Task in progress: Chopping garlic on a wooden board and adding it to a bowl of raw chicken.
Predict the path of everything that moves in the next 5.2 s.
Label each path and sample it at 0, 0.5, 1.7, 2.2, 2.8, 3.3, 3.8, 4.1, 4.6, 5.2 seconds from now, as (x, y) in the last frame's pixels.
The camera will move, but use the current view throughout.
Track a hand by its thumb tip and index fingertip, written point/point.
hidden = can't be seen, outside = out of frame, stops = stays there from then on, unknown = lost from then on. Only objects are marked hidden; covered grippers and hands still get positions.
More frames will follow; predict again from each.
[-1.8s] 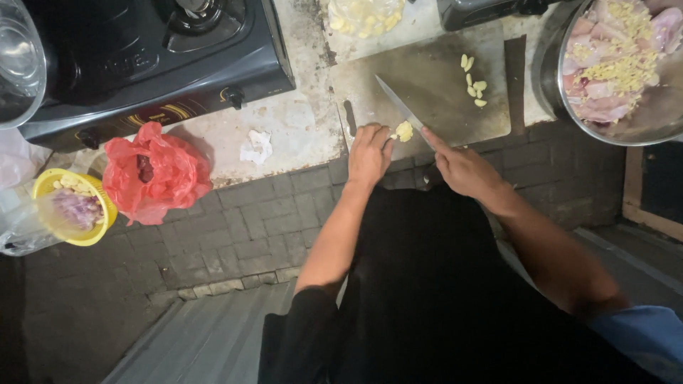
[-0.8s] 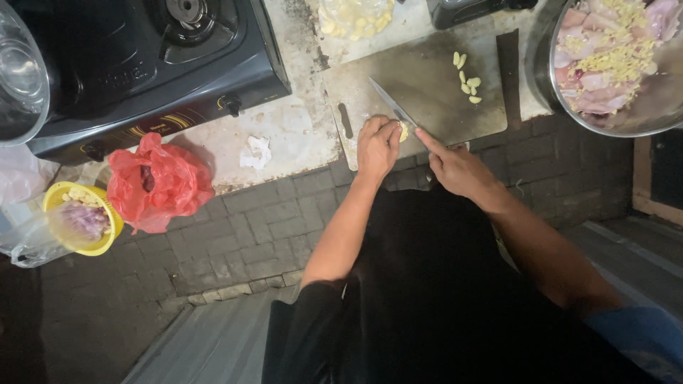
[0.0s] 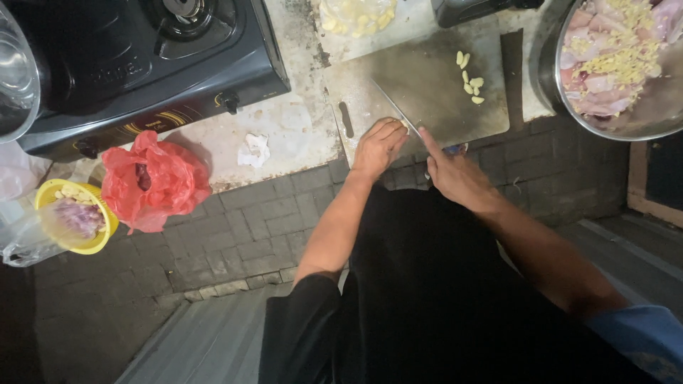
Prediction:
kitchen knife: (407, 121) (401, 114) (399, 114) (399, 114) (398, 114) (403, 114) (397, 113) (400, 108) (399, 113) (400, 117)
right hand: (430, 164)/(419, 133) (425, 154)/(413, 125) (422, 154)/(410, 124) (417, 154)/(410, 126) (414, 150)/(404, 120) (424, 156)/(412, 123) (416, 150)/(406, 119) (423, 150)/(412, 117) (420, 155)/(413, 127) (423, 162)/(412, 129)

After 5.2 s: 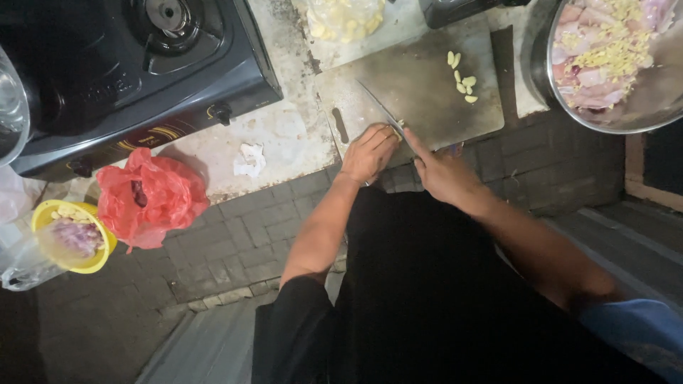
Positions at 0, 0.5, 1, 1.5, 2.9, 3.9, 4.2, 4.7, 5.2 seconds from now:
right hand: (419, 166)/(406, 133) (415, 154)/(404, 126) (414, 162)/(401, 132) (414, 161)/(403, 131) (407, 159)/(395, 131) (405, 156)/(393, 127) (404, 163)/(395, 135) (401, 159)/(390, 127) (402, 161)/(392, 130)

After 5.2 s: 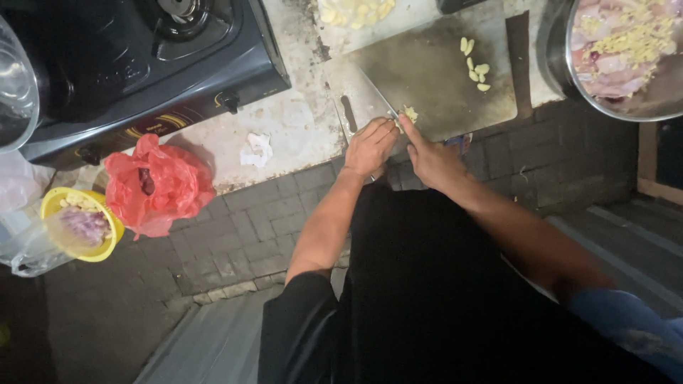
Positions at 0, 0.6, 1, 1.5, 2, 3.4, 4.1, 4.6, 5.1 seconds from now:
kitchen knife: (393, 112) (393, 116) (394, 115) (391, 116) (391, 116) (384, 112) (384, 116) (388, 115) (421, 101)
left hand: (397, 136)/(397, 131) (396, 136)/(397, 131) (396, 135)/(397, 131) (396, 134)/(395, 131) (393, 133)/(395, 130) (392, 138)/(392, 135) (390, 137)/(390, 136) (391, 135)/(391, 132) (396, 135)/(391, 117)
right hand: (411, 149)/(402, 117) (413, 157)/(402, 127) (410, 158)/(404, 128) (410, 159)/(401, 128) (406, 154)/(398, 125) (400, 152)/(393, 120) (400, 156)/(393, 121) (408, 147)/(396, 113) (443, 139)/(435, 112)

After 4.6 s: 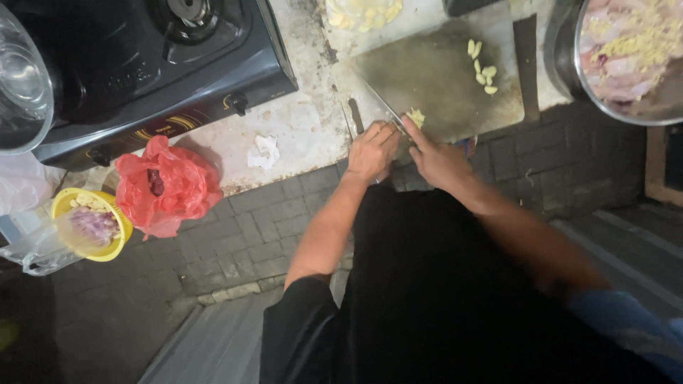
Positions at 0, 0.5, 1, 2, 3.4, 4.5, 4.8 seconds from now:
kitchen knife: (397, 118) (430, 105) (403, 114) (417, 106) (401, 113) (407, 108) (404, 108)
left hand: (399, 137)/(399, 135) (404, 138)/(400, 120) (419, 132)/(405, 119) (410, 137)/(410, 121) (396, 130)/(393, 134) (405, 128)/(407, 121) (404, 130)/(406, 123)
right hand: (416, 150)/(405, 116) (451, 142)/(444, 115) (435, 143)/(417, 120) (425, 152)/(428, 117) (402, 161)/(409, 119) (420, 146)/(417, 117) (413, 152)/(414, 121)

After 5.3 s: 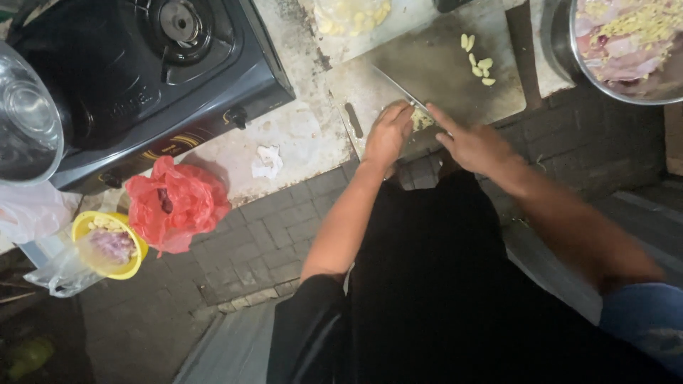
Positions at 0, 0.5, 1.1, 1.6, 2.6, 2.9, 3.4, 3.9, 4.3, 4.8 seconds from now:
kitchen knife: (417, 103) (410, 104) (405, 111) (405, 107) (413, 114) (407, 105) (475, 152) (501, 145) (437, 151) (418, 150)
portion of chopped garlic: (420, 119) (419, 122) (422, 114) (415, 121) (419, 120) (435, 111) (434, 111) (433, 112) hidden hidden
left hand: (412, 119)/(414, 109) (412, 121)/(415, 115) (408, 126)/(405, 130) (401, 129)/(400, 120) (410, 130)/(409, 112) (432, 140)/(446, 120) (446, 120)/(452, 112) (417, 108)/(415, 89) (434, 102)/(416, 79) (420, 94)/(399, 78)
right hand: (442, 139)/(430, 108) (426, 140)/(418, 111) (412, 150)/(412, 114) (419, 145)/(413, 113) (430, 148)/(436, 110) (441, 155)/(453, 111) (489, 183)/(514, 134) (525, 175)/(516, 160) (453, 169)/(448, 155) (425, 169)/(422, 155)

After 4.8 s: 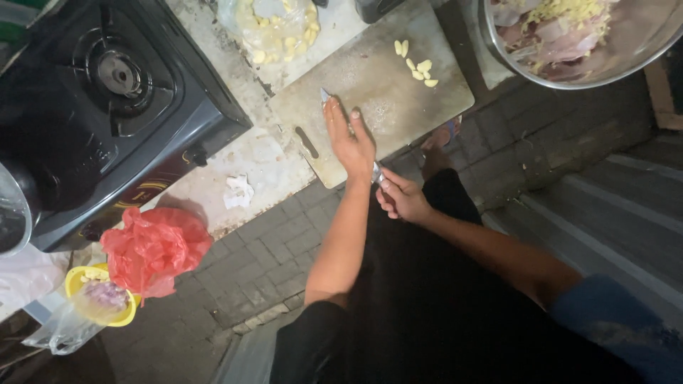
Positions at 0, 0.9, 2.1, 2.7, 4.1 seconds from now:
kitchen knife: (372, 163) outside outside outside hidden
bunch of peeled garlic pieces: (416, 65) (416, 65) (425, 55) (402, 95) (380, 99)
left hand: (355, 113)/(333, 99) outside (473, 65)/(442, 43) (422, 103)/(419, 94) (383, 108)/(385, 104)
right hand: (382, 182)/(378, 167) outside outside outside (407, 214)/(408, 209)

